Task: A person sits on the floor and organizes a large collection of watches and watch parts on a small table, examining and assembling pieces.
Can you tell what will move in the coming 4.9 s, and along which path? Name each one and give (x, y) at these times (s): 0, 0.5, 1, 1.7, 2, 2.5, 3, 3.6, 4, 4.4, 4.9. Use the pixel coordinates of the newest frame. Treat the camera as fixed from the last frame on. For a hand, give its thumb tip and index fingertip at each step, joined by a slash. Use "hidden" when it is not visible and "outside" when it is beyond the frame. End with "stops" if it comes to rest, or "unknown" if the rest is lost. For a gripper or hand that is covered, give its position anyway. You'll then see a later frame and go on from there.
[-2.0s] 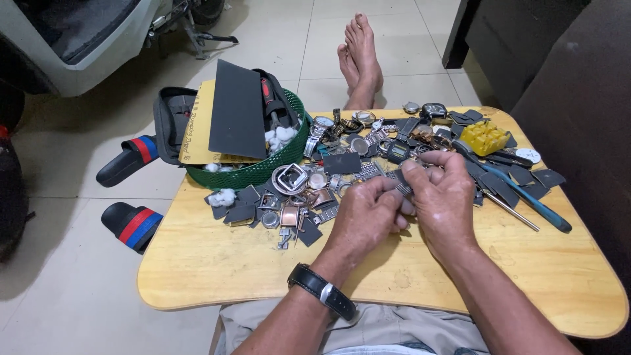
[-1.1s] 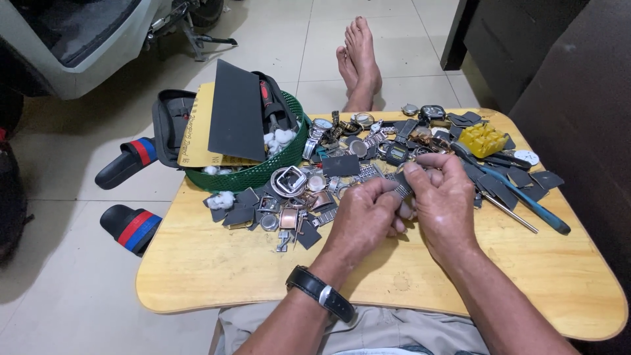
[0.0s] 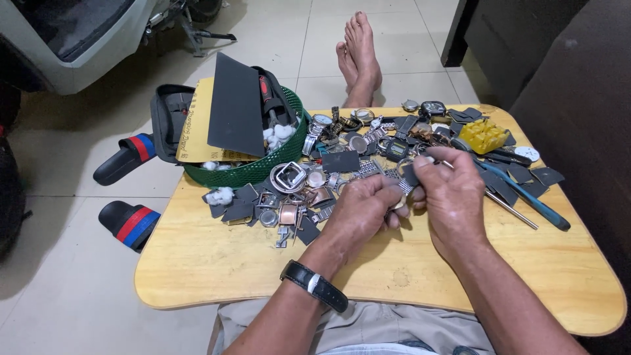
silver metal-band wristwatch: (402, 190) (397, 190) (399, 195) (388, 189) (388, 188) (399, 195) (393, 189) (401, 189) (399, 189) (397, 193) (402, 195)
small dark sandpaper piece: (410, 176) (397, 192) (400, 181) (395, 188) (395, 184) (406, 178) (406, 191) (411, 180) (407, 195) (402, 194) (406, 183)
left hand: (397, 192)/(406, 191) (389, 192)/(404, 186) (392, 196)/(406, 191) (393, 200)/(384, 170) (392, 196)/(378, 169) (401, 205)/(407, 187) (393, 199)/(400, 178) (402, 198)/(408, 188) (396, 200)/(402, 200) (397, 201)/(407, 205) (398, 204)/(412, 199)
right hand: (421, 160)/(431, 150) (393, 175)/(409, 155) (402, 165)/(405, 158) (396, 174)/(406, 161) (402, 170)/(412, 157) (422, 163)/(432, 155) (410, 172)/(422, 157) (411, 170)/(418, 154) (408, 178)/(419, 161) (399, 183)/(398, 172) (418, 173)/(423, 162)

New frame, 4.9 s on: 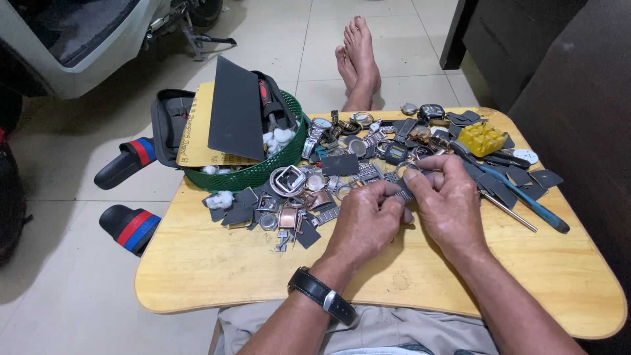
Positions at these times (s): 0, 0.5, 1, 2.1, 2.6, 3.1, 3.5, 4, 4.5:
silver metal-band wristwatch: (401, 197) (402, 196) (404, 196) (397, 194) (398, 191) (394, 192) stops
left hand: (397, 206)/(411, 201) (395, 206)/(410, 202) (399, 205)/(412, 201) (394, 201)/(410, 194) (393, 199)/(406, 199) (392, 194)/(404, 200) (391, 193)/(402, 197) (383, 193)/(398, 194) (386, 192)/(399, 196)
right hand: (417, 176)/(422, 164) (414, 176)/(421, 165) (410, 170)/(415, 165) (407, 178)/(414, 163) (409, 174)/(420, 161) (406, 180)/(416, 165) (411, 173)/(419, 161) (404, 179)/(413, 162) (408, 177)/(414, 158)

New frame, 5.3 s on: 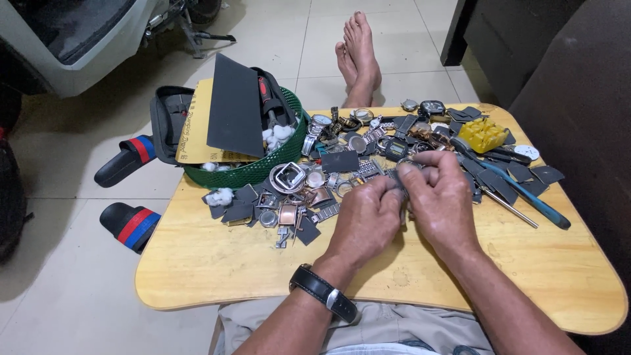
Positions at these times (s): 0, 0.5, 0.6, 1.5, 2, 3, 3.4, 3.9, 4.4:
right hand: (408, 168)/(417, 158) (398, 177)/(410, 159) (407, 171)/(417, 160) (411, 168)/(427, 155) (400, 177)/(412, 159) (404, 174)/(415, 159) (405, 166)/(413, 160) (405, 172)/(415, 163) (405, 171)/(414, 163)

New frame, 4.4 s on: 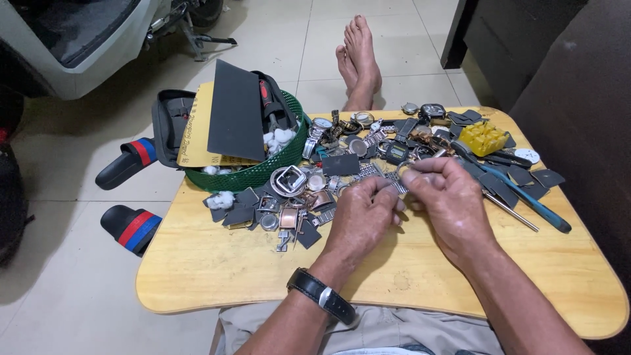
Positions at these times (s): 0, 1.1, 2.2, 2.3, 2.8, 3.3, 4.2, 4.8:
silver metal-band wristwatch: (397, 187) (403, 196) (407, 196) (406, 196) (390, 199) (404, 203) (401, 198) (395, 194)
small dark sandpaper piece: (405, 184) (403, 188) (408, 187) (404, 182) (393, 189) (411, 181) (410, 182) (406, 189)
left hand: (392, 196)/(405, 195) (400, 202)/(410, 205) (405, 203)/(418, 203) (401, 203)/(417, 202) (406, 209)/(415, 195) (414, 221)/(420, 194) (405, 212)/(408, 185) (401, 199)/(401, 186)
right hand: (405, 174)/(414, 166) (404, 176)/(418, 159) (417, 164)/(422, 161) (411, 164)/(418, 161) (390, 183)/(400, 163) (414, 164)/(427, 156) (411, 172)/(421, 155) (414, 169)/(424, 164)

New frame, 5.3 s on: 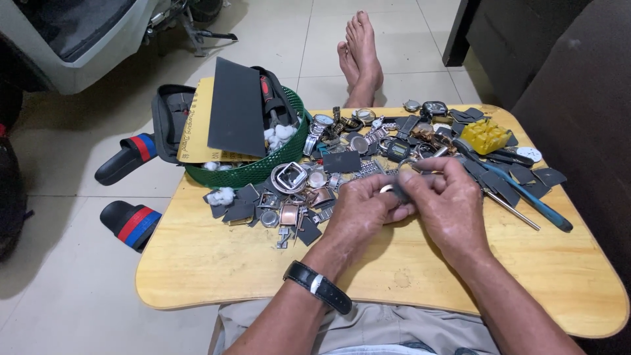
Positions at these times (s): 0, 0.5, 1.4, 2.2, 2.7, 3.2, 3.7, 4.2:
silver metal-band wristwatch: (390, 189) (399, 195) (399, 203) (397, 207) (397, 206) (399, 203) stops
left hand: (400, 202)/(410, 182) (403, 207)/(415, 192) (393, 212)/(413, 184) stops
right hand: (412, 173)/(426, 164) (412, 167)/(423, 165) (404, 174)/(409, 166) (408, 176)/(424, 158) (407, 179)/(426, 160) stops

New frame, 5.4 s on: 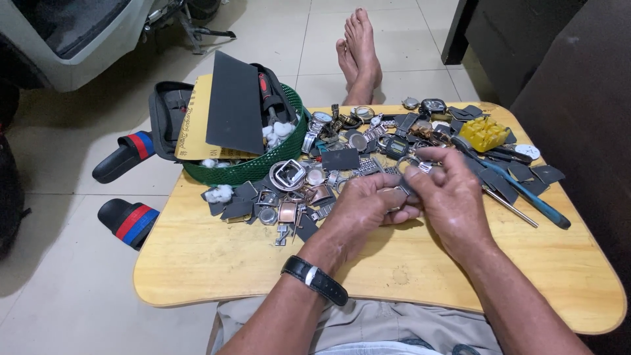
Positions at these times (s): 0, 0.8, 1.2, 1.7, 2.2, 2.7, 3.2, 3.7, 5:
small dark sandpaper piece: (407, 185) (398, 192) (408, 179) (411, 179) (414, 175) (409, 178) (400, 186) (415, 173) (411, 181)
right hand: (417, 170)/(424, 153) (398, 176)/(417, 158) (416, 165)/(427, 157) (417, 163)/(432, 153) (423, 160)/(434, 154) (417, 164)/(426, 156) (401, 173)/(409, 167) (420, 161)/(432, 153) (417, 167)/(427, 153)

